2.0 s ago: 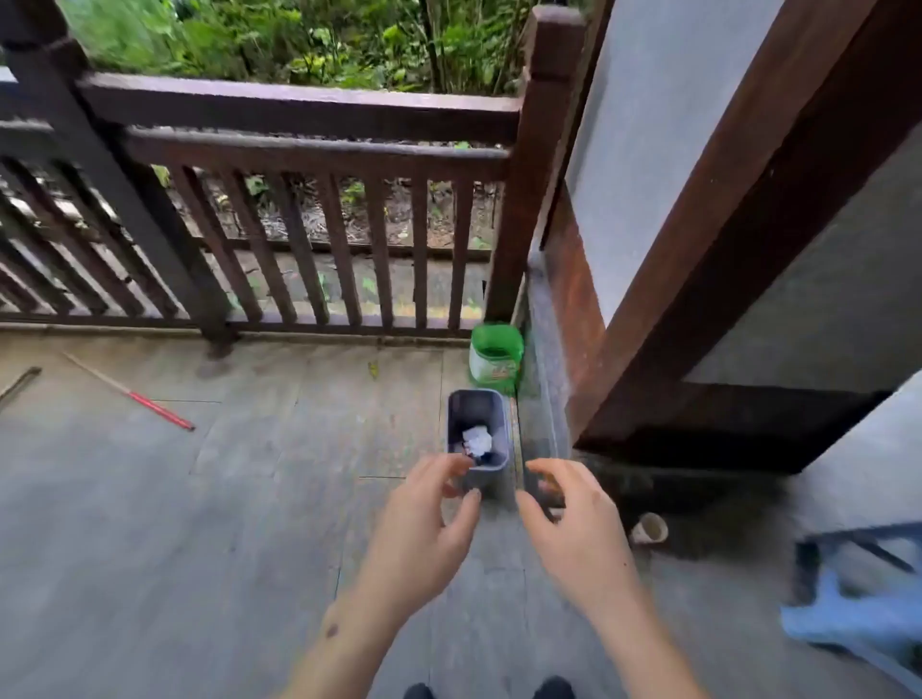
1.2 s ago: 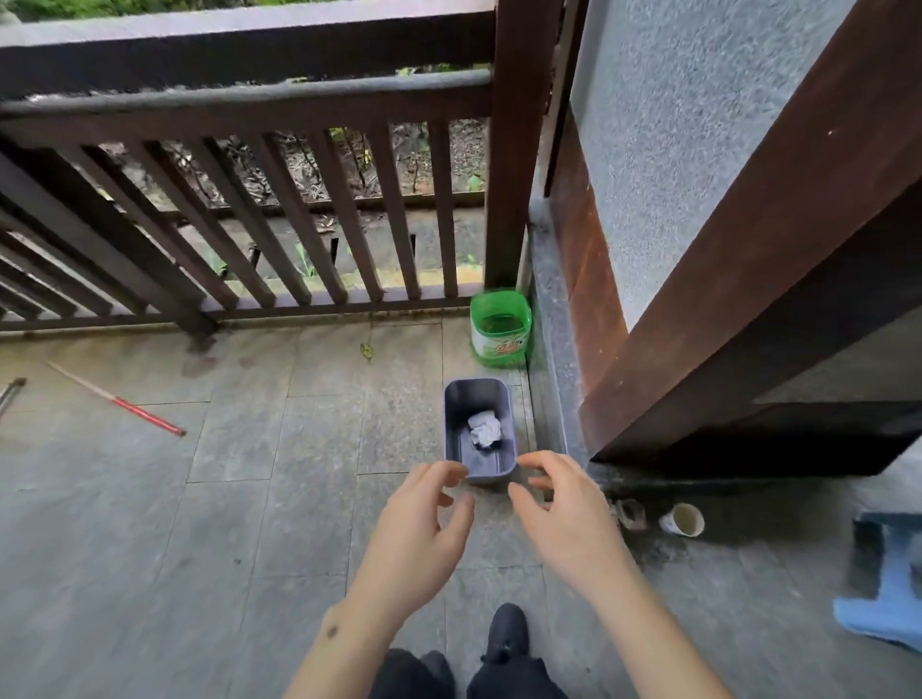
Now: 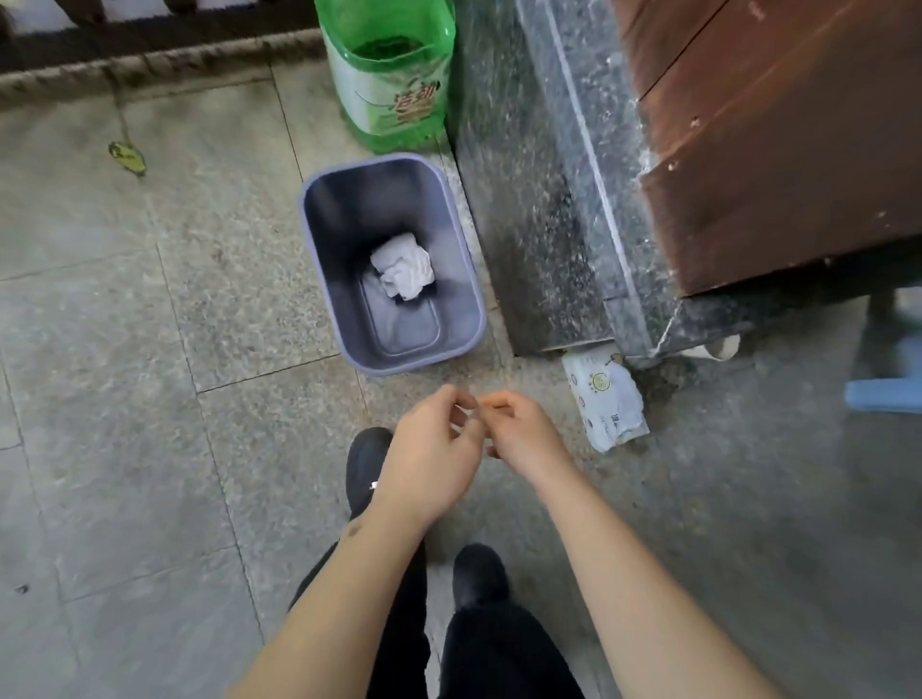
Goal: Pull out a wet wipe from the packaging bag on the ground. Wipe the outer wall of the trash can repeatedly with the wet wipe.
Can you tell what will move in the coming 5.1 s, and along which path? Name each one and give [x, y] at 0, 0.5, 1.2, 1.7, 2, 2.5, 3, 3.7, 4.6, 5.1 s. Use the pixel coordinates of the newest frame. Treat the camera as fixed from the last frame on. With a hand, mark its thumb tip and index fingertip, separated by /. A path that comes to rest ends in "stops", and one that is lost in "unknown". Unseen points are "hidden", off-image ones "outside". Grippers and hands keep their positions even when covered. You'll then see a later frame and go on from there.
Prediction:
white wet wipe: hidden hidden hidden hidden [639, 416] [631, 401] [622, 394] [637, 396] [651, 399] [560, 408]
left hand: [471, 417]/[478, 408] [505, 407]/[516, 402] [573, 375]/[570, 372] [626, 401]/[636, 393] [614, 389]/[640, 378] [618, 380]/[627, 378] [601, 381]/[615, 369] [580, 368]/[582, 362] [550, 368]/[551, 360] [494, 326]/[478, 324]
right hand: [475, 409]/[469, 410] [519, 405]/[515, 404] [581, 388]/[580, 385] [629, 430]/[634, 428] [629, 430]/[639, 426] [633, 410]/[637, 406] [618, 399]/[619, 403] [642, 400]/[639, 408] [673, 395]/[663, 409] [598, 386]/[575, 385]

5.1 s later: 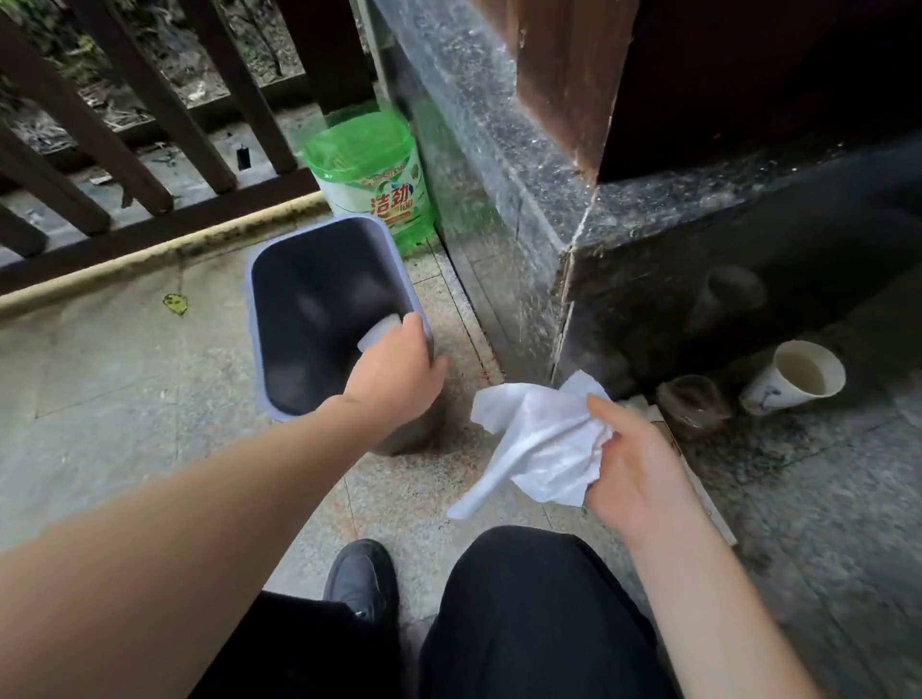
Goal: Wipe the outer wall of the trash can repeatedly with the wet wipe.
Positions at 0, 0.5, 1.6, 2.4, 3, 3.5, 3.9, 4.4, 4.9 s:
gray-purple plastic trash can: [340, 329] [326, 338] [308, 383] [298, 396] [307, 387] [310, 383] [304, 386] [297, 384] [307, 372]
white wet wipe: [536, 440] [484, 439] [401, 428] [293, 373] [410, 410] [285, 399] [402, 417] [334, 397] [392, 375]
left hand: [440, 349]/[417, 348] [385, 368]/[368, 378] [267, 392]/[269, 324] [254, 380]/[244, 325] [270, 375]/[258, 319] [266, 381]/[244, 323] [249, 382]/[226, 324] [247, 381]/[214, 326] [284, 368]/[244, 303]
right hand: [582, 395]/[552, 403] [531, 396]/[492, 407] [387, 403]/[380, 415] [254, 425]/[237, 393] [341, 477]/[373, 438] [223, 525]/[269, 496] [360, 490]/[380, 439] [313, 495]/[314, 438] [344, 417]/[358, 410]

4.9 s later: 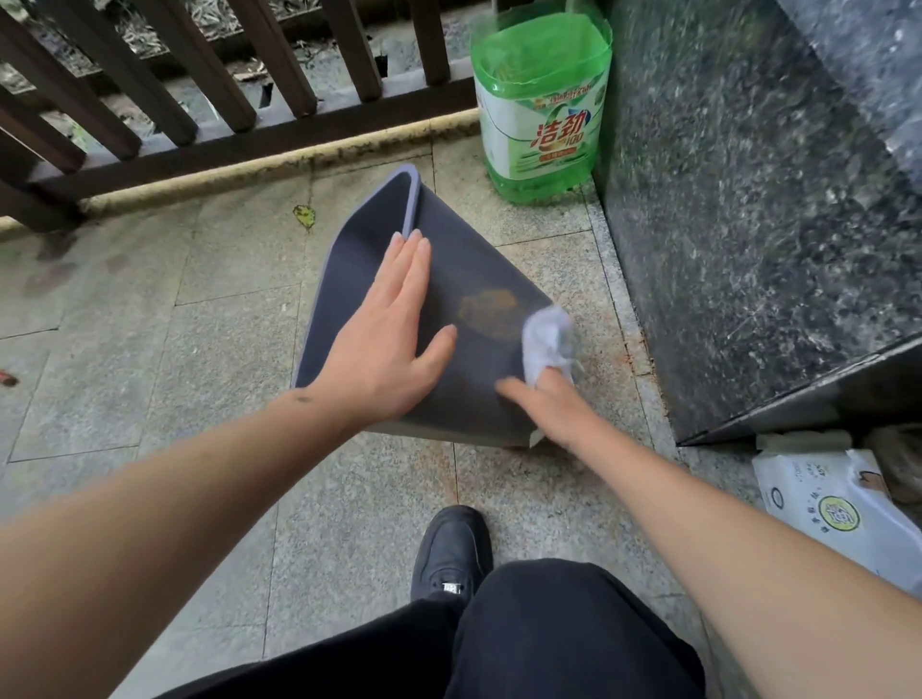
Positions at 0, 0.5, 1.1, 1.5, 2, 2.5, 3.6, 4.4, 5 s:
gray-purple plastic trash can: [435, 317] [446, 314] [452, 315] [453, 311] [447, 320] [455, 307] [446, 306] [451, 312] [460, 303]
white wet wipe: [547, 346] [537, 357] [508, 320] [574, 379] [472, 291] [520, 345] [459, 277] [447, 249] [570, 327]
left hand: [454, 320]/[421, 232] [464, 305]/[437, 229] [466, 301]/[435, 232] [470, 299]/[445, 228] [454, 306]/[418, 233] [487, 302]/[464, 231] [446, 309]/[416, 241] [444, 318]/[406, 239] [474, 319]/[440, 238]
right hand: [489, 383]/[496, 375] [477, 416]/[476, 411] [468, 369]/[460, 341] [546, 383]/[539, 394] [446, 338]/[432, 331] [477, 385]/[458, 402] [420, 333]/[411, 369] [408, 296]/[389, 300] [543, 317]/[540, 333]

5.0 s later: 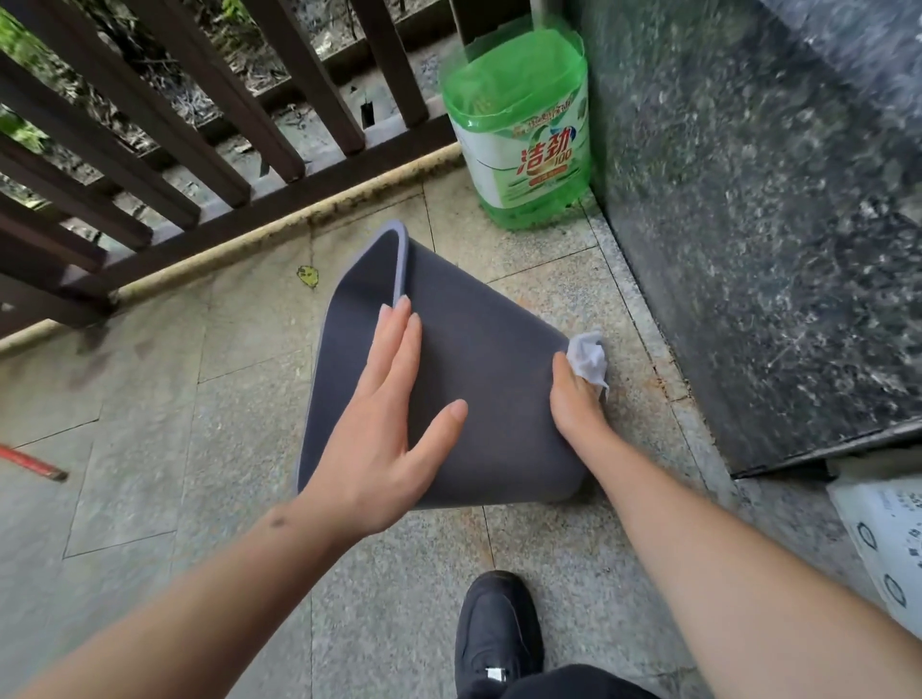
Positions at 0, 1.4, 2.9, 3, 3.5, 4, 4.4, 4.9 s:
gray-purple plastic trash can: [444, 382] [451, 384] [470, 389] [468, 385] [459, 424] [384, 462] [418, 450] [454, 432]
white wet wipe: [586, 360] [576, 379] [635, 403] [640, 400] [612, 425] [509, 431] [530, 426] [555, 393]
left hand: [460, 400]/[415, 311] [465, 393]/[427, 309] [464, 323]/[489, 231] [483, 297]/[496, 205] [434, 345]/[485, 256] [323, 366]/[284, 311] [341, 373]/[369, 315] [369, 362]/[405, 285]
right hand: [554, 355]/[555, 369] [528, 377]/[525, 384] [606, 419]/[612, 379] [608, 419]/[613, 380] [573, 441]/[581, 390] [462, 483]/[481, 499] [484, 474]/[476, 435] [510, 433]/[506, 382]

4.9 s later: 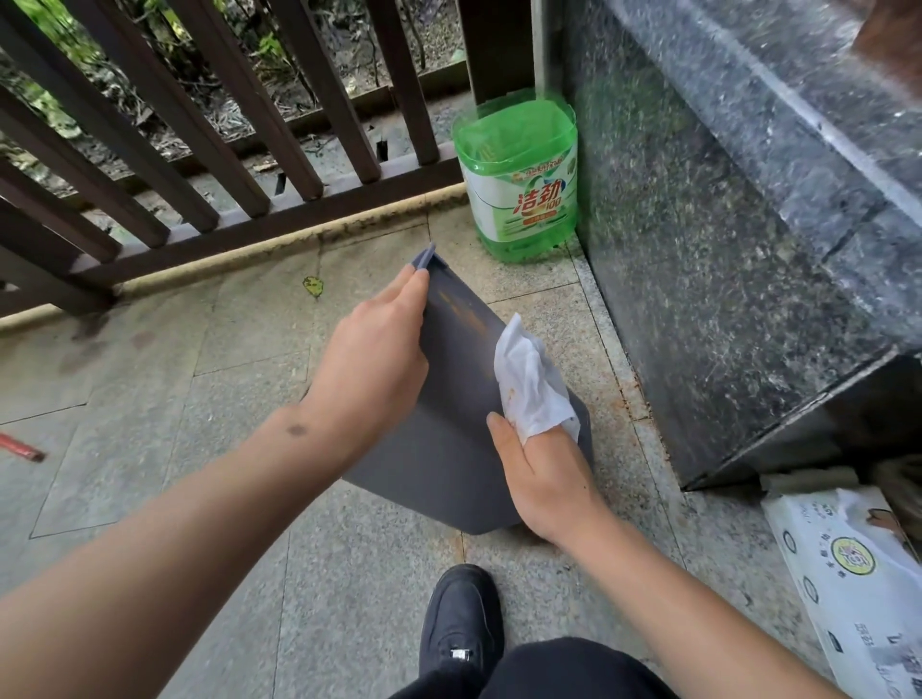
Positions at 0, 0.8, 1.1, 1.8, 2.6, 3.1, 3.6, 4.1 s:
gray-purple plastic trash can: [447, 404] [456, 423] [466, 420] [467, 409] [460, 419] [468, 415] [466, 411] [473, 412]
white wet wipe: [532, 382] [549, 411] [633, 390] [559, 405] [589, 384] [486, 349] [557, 372] [477, 348]
left hand: [384, 338]/[418, 282] [432, 431]/[403, 354] [430, 417]/[411, 348] [419, 389]/[412, 311] [409, 393]/[398, 314] [427, 374]/[407, 307] [417, 378]/[407, 311] [433, 379]/[418, 314]
right hand: [492, 413]/[492, 370] [513, 458]/[502, 442] [601, 407]/[599, 357] [515, 437]/[512, 406] [587, 405]/[575, 451] [454, 366]/[466, 438] [542, 386]/[525, 412] [447, 376]/[453, 437]

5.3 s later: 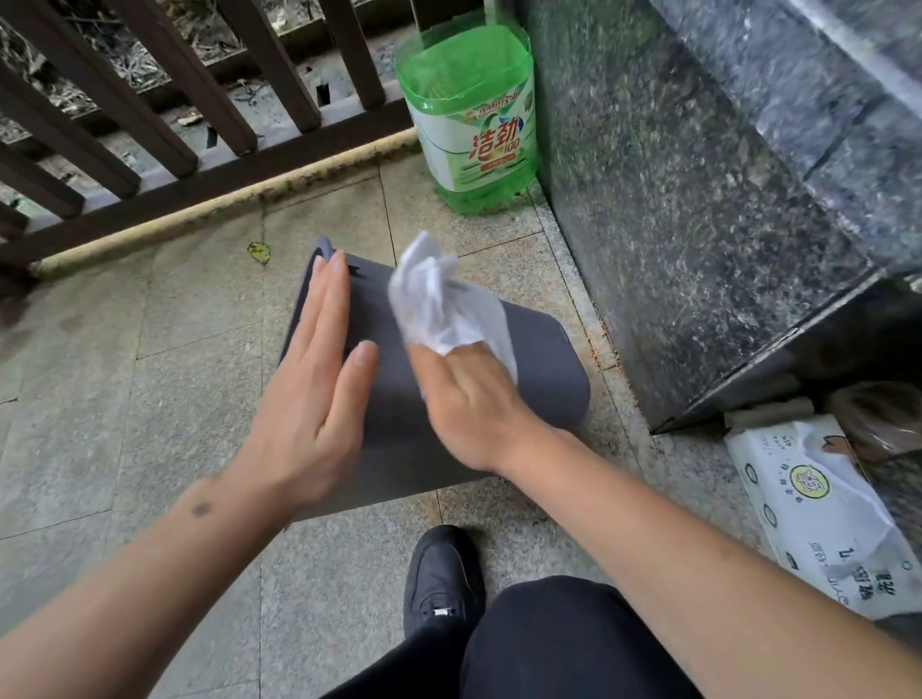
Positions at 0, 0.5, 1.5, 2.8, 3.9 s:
gray-purple plastic trash can: [425, 382] [418, 377] [415, 387] [457, 375] [463, 419]
white wet wipe: [449, 306] [503, 325] [535, 351] [577, 357] [443, 372]
left hand: [369, 342]/[342, 263] [349, 336]/[331, 258] [325, 412]/[310, 321] [359, 364]/[400, 301] [392, 390]/[394, 318]
right hand: [422, 339]/[428, 403] [489, 358]/[473, 382] [507, 375]/[496, 409] [550, 375]/[531, 355] [398, 421]/[375, 393]

